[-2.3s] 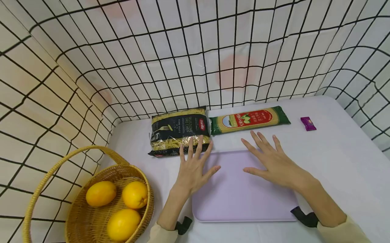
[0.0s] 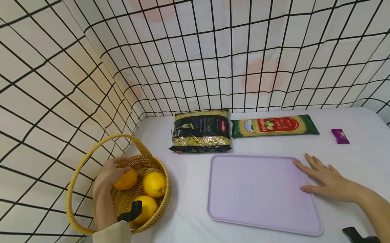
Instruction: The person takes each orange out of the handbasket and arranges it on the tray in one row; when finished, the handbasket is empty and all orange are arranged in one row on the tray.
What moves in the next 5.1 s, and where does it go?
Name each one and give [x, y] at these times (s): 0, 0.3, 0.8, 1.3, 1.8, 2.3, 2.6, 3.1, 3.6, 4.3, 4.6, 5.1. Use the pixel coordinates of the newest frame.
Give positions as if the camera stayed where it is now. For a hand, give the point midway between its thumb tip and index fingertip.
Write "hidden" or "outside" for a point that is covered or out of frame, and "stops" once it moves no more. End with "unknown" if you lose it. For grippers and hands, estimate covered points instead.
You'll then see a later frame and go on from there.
small orange: [125, 179] [125, 179] [127, 179] [131, 178] [132, 178] [132, 179] [132, 173] [152, 164] [204, 157] [219, 161] stops
left hand: [134, 163] [132, 165] [134, 171] [139, 171] [140, 171] [139, 170] [139, 164] [158, 157] [209, 150] [223, 156] stops

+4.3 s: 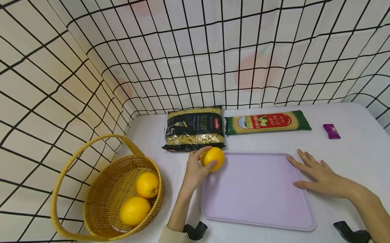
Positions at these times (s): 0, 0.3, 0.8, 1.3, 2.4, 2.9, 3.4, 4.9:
left hand: [217, 155] [215, 156] [215, 156] [215, 156] [215, 154] [206, 153] [171, 149] [152, 169]

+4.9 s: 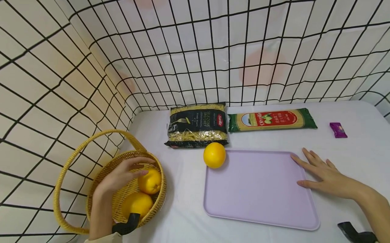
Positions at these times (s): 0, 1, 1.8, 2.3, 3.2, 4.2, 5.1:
medium orange: [150, 181] [149, 181] [147, 177] [146, 178] [147, 178] [209, 157] [251, 162]
left hand: [155, 166] [155, 175] [155, 172] [155, 171] [155, 172] [213, 153] [256, 157]

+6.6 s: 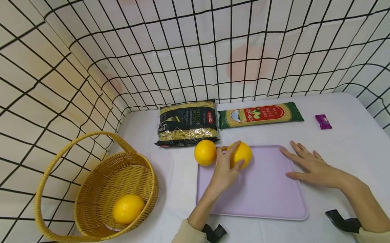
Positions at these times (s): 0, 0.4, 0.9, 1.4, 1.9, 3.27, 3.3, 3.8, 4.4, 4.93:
left hand: [244, 150] [242, 147] [243, 147] [241, 147] [242, 147] [163, 149] [160, 150] [139, 170] [141, 182] [140, 194]

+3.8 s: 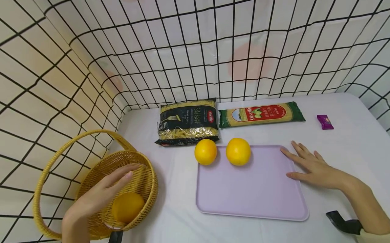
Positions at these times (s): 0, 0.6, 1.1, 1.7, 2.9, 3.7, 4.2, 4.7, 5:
medium orange: [238, 152] [238, 152] [238, 152] [238, 152] [238, 152] [238, 152] [238, 152] [237, 151] [229, 151]
large orange: [128, 207] [128, 207] [128, 207] [131, 202] [123, 178] [229, 159] [276, 163] [275, 159] [266, 154]
left hand: [139, 169] [140, 181] [140, 193] [142, 192] [130, 168] [236, 153] [280, 155] [279, 151] [270, 148]

